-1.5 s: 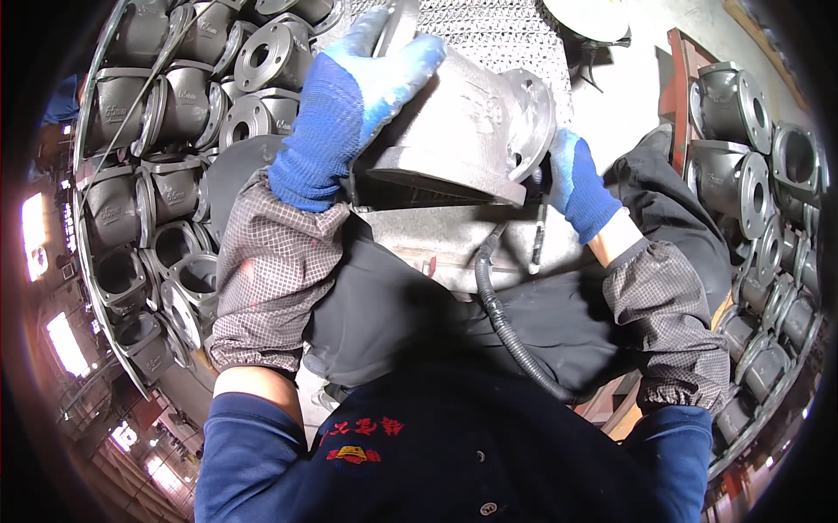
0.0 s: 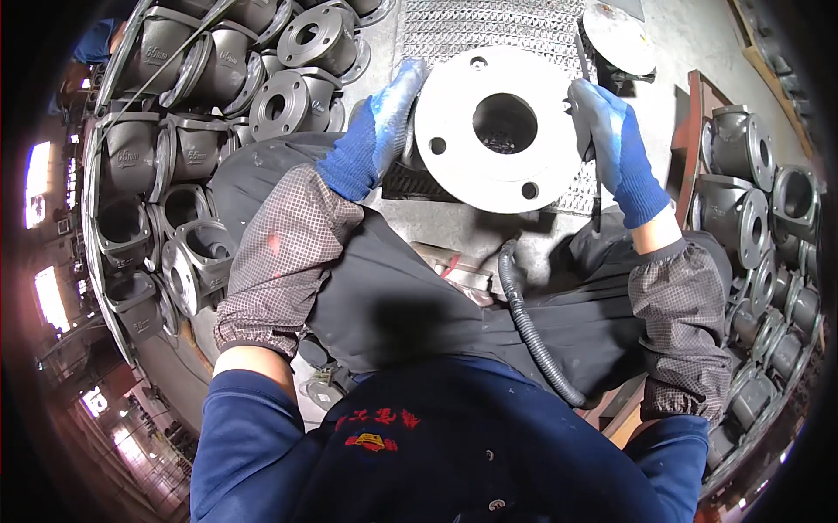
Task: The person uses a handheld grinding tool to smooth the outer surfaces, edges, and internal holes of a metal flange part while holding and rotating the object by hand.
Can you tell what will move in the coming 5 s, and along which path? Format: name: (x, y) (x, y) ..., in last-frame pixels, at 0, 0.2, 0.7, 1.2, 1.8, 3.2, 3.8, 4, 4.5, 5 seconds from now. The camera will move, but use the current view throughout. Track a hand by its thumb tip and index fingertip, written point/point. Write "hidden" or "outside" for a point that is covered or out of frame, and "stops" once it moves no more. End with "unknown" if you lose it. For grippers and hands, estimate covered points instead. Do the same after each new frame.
gray metal flanged valve body: (495, 133) (487, 130) (422, 139) (472, 166) (554, 167) (521, 125) stops
pencil grinder with ribbed hose: (507, 255) (507, 255) (507, 255) (507, 255) (507, 255) (507, 255) (522, 296) (559, 313) (508, 238) (504, 227)
long flat metal file: (589, 111) (579, 97) (492, 71) (601, 128) (663, 144) (675, 119) (532, 235) (511, 243) (521, 225) (511, 217)
left hand: (422, 78)/(437, 69) (402, 62)/(432, 66) (357, 86)/(377, 74) (424, 98)/(430, 77) (522, 120)/(541, 76) (478, 211)/(455, 218) (527, 272)/(546, 279) (543, 340)/(571, 312) (443, 178)/(491, 168) (454, 163)/(492, 152)
right hand: (583, 87)/(571, 104) (570, 80)/(558, 88) (481, 99)/(475, 97) (575, 142)/(569, 131) (644, 146)/(627, 139) (658, 95)/(635, 91) (515, 246)/(541, 246) (509, 271)/(514, 256) (512, 290)/(498, 218) (512, 290)/(511, 220)

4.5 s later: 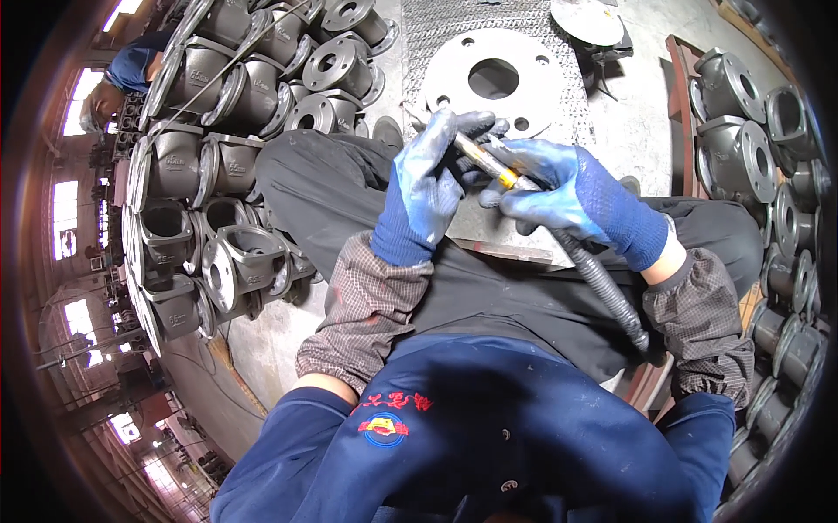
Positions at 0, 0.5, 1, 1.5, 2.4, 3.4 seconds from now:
pencil grinder with ribbed hose: (500, 170) (496, 165) (497, 158) (502, 149) (494, 150) (495, 160)
long flat metal file: (504, 150) (498, 152) (506, 151) (501, 165) (511, 120) (512, 123)
left hand: (435, 125)/(477, 122) (444, 118)/(476, 109) (447, 110)/(483, 105) (486, 122)/(499, 111) (487, 132)/(498, 104) (474, 118)/(493, 111)
right hand: (508, 203)/(489, 155) (510, 208)/(504, 162) (510, 201)/(499, 158) (487, 176)/(511, 168) (486, 112)/(465, 140) (482, 129)/(461, 165)

